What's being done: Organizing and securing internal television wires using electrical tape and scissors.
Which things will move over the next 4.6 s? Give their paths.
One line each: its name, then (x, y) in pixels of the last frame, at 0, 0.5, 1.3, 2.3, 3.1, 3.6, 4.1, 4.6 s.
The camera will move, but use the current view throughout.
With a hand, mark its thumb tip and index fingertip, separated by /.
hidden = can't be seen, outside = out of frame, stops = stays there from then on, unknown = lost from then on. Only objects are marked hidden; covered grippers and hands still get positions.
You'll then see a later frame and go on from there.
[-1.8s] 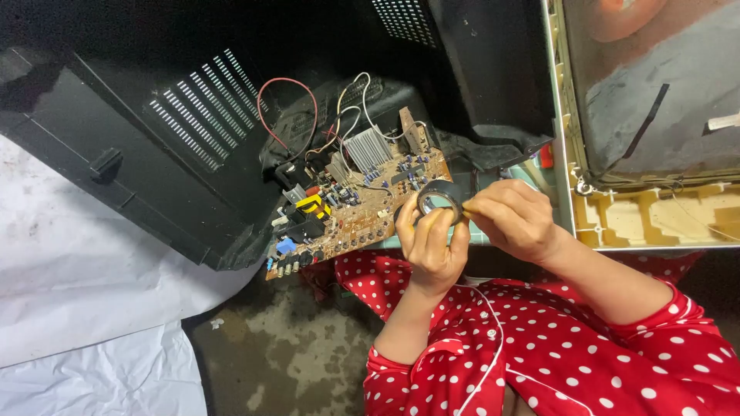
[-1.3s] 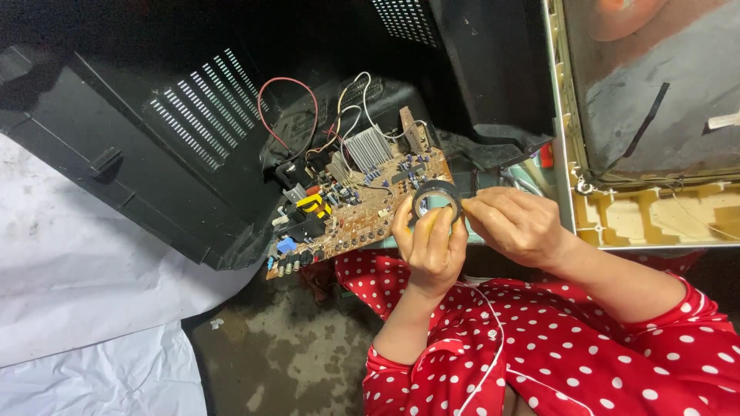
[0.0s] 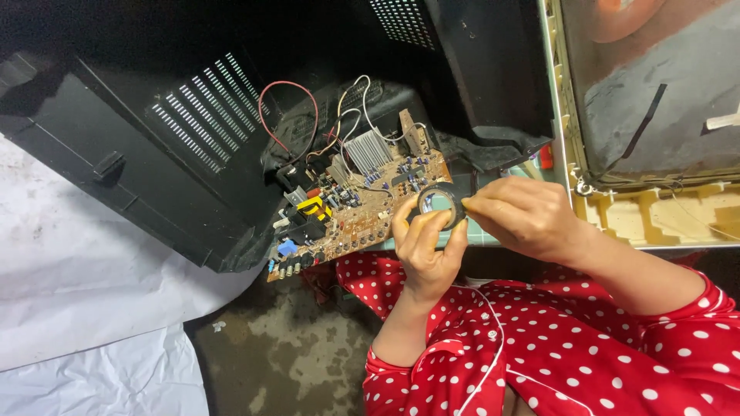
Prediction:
roll of black electrical tape: (439, 206) (442, 205) (444, 205) (437, 201) (447, 200) (440, 200) (456, 199) (458, 201)
right hand: (474, 201)/(475, 203) (469, 199)/(476, 202) (471, 199)/(472, 202) (461, 203)/(462, 200) (472, 192)/(472, 196) (460, 199)/(463, 197) (480, 190)/(478, 190) (473, 204)/(466, 180)

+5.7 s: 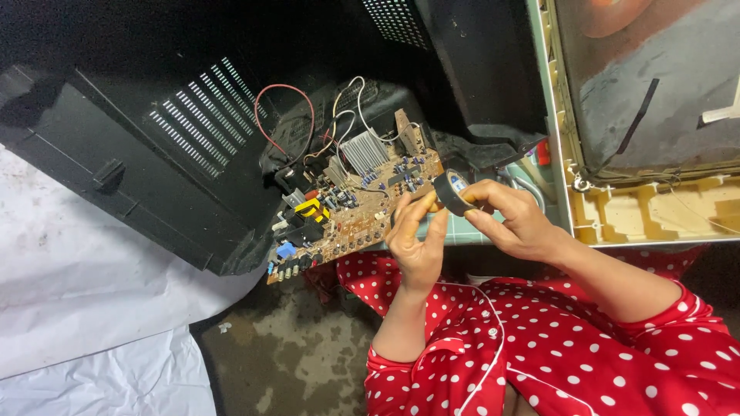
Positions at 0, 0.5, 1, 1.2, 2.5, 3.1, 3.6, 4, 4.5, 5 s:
roll of black electrical tape: (453, 192) (462, 190) (468, 188) (466, 189) (463, 202) stops
left hand: (446, 210)/(436, 193) (443, 209)/(445, 198) (445, 206)/(445, 201) (441, 205)/(443, 204) (436, 208)/(449, 192) stops
right hand: (469, 210)/(463, 203) (467, 212)/(463, 198) (466, 210)/(463, 197) (466, 211)/(462, 199) (466, 220)/(460, 213) (466, 217)/(461, 212) (462, 223)/(459, 214) (468, 217)/(461, 213) stops

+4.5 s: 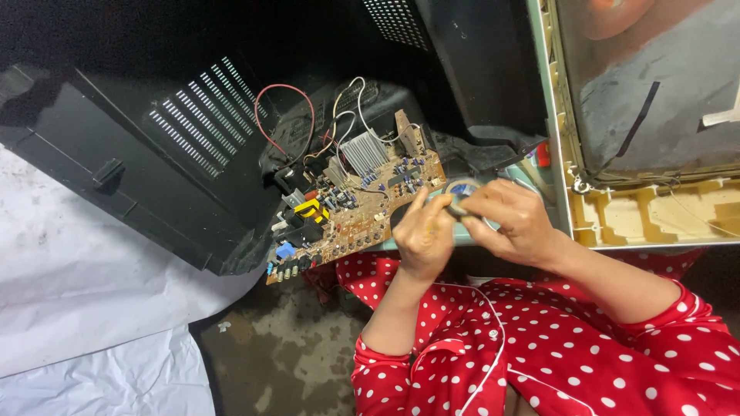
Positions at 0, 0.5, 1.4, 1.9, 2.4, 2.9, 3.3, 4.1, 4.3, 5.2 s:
roll of black electrical tape: (464, 199) (459, 201) (462, 186) (474, 183) (472, 183) (457, 195) (455, 195) (449, 195) (448, 196) (441, 200)
left hand: (447, 206)/(452, 198) (453, 212)/(447, 196) (483, 210)/(454, 196) (487, 207)/(467, 187) (477, 204)/(469, 197) (477, 209)/(469, 205) (475, 210)/(469, 203) (467, 207)/(462, 201) (469, 208)/(463, 203) (464, 211)/(455, 204)
right hand: (465, 217)/(460, 209) (468, 214)/(459, 209) (487, 200)/(468, 193) (491, 202)/(476, 184) (483, 200)/(479, 184) (480, 200)/(483, 198) (478, 202)/(482, 198) (476, 194)/(476, 193) (475, 197)/(476, 194) (472, 198)/(472, 201)

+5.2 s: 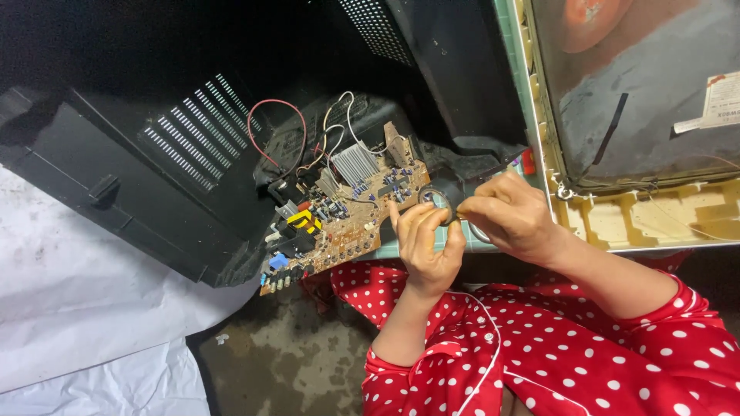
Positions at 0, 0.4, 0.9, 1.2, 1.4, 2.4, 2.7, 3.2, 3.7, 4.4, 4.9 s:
roll of black electrical tape: (435, 207) (434, 209) (434, 209) (439, 208) (442, 208) (450, 200) (452, 201) (450, 202) (437, 203) (447, 199) (466, 191)
left hand: (457, 218)/(448, 211) (454, 216)/(448, 210) (454, 216)/(449, 209) (457, 215)/(450, 209) (460, 216)/(450, 209) (444, 220)/(446, 210) (444, 221)/(445, 210) (434, 222)/(435, 211) (406, 201)/(424, 196) (422, 203)/(429, 185) (460, 217)/(450, 190)
right hand: (466, 204)/(465, 208) (465, 206)/(464, 203) (460, 211)/(466, 203) (463, 202)/(468, 202) (462, 197)/(468, 196) (468, 212)/(467, 196) (465, 216)/(466, 201) (474, 203)/(476, 202) (462, 218)/(462, 190) (465, 219)/(466, 185) (478, 196)/(474, 166)

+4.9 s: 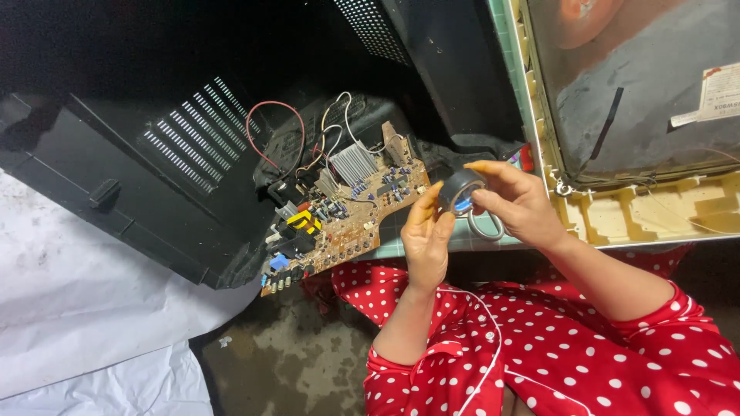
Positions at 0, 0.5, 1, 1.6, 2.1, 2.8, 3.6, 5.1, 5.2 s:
roll of black electrical tape: (461, 191) (448, 198) (446, 200) (449, 209) (453, 211) (453, 211) (457, 210) stops
left hand: (456, 217)/(445, 190) (460, 217)/(445, 204) (462, 218)/(444, 204) (462, 226)/(455, 207) stops
right hand: (474, 195)/(469, 165) (469, 198)/(465, 195) (473, 199)/(467, 198) (478, 213)/(451, 188) (478, 214)/(455, 193) (482, 204)/(455, 197) (474, 215)/(456, 189) stops

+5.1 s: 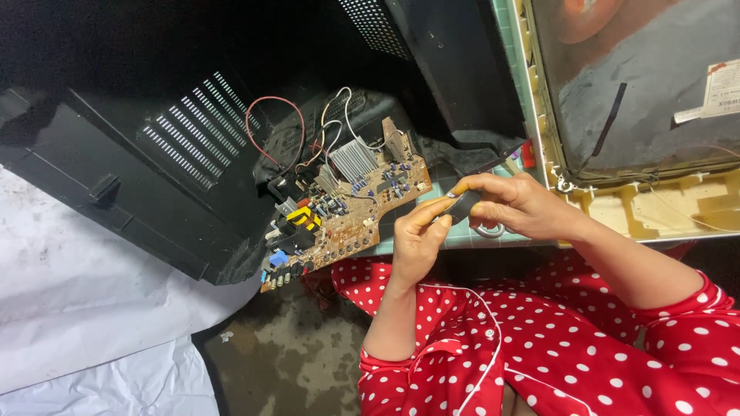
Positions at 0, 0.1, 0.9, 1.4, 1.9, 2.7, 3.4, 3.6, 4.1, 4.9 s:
roll of black electrical tape: (461, 207) (461, 207) (459, 209) (451, 202) (448, 201) (449, 201) (448, 201) (448, 200) (452, 188) (459, 185)
left hand: (449, 220)/(455, 204) (452, 220)/(457, 204) (461, 231)/(457, 208) (463, 224)/(455, 205) (466, 219)/(460, 199) (466, 222)/(456, 204) (466, 222)/(458, 205) (455, 222)/(446, 201) (441, 208)/(437, 201) (440, 206)/(439, 203)
right hand: (476, 209)/(459, 190) (477, 209)/(460, 190) (478, 214)/(462, 190) (473, 218)/(455, 199) (473, 212)/(460, 201) (478, 204)/(461, 210) (475, 203)/(462, 207) (478, 205)/(455, 202) (462, 213)/(458, 197) (461, 205)/(459, 197)

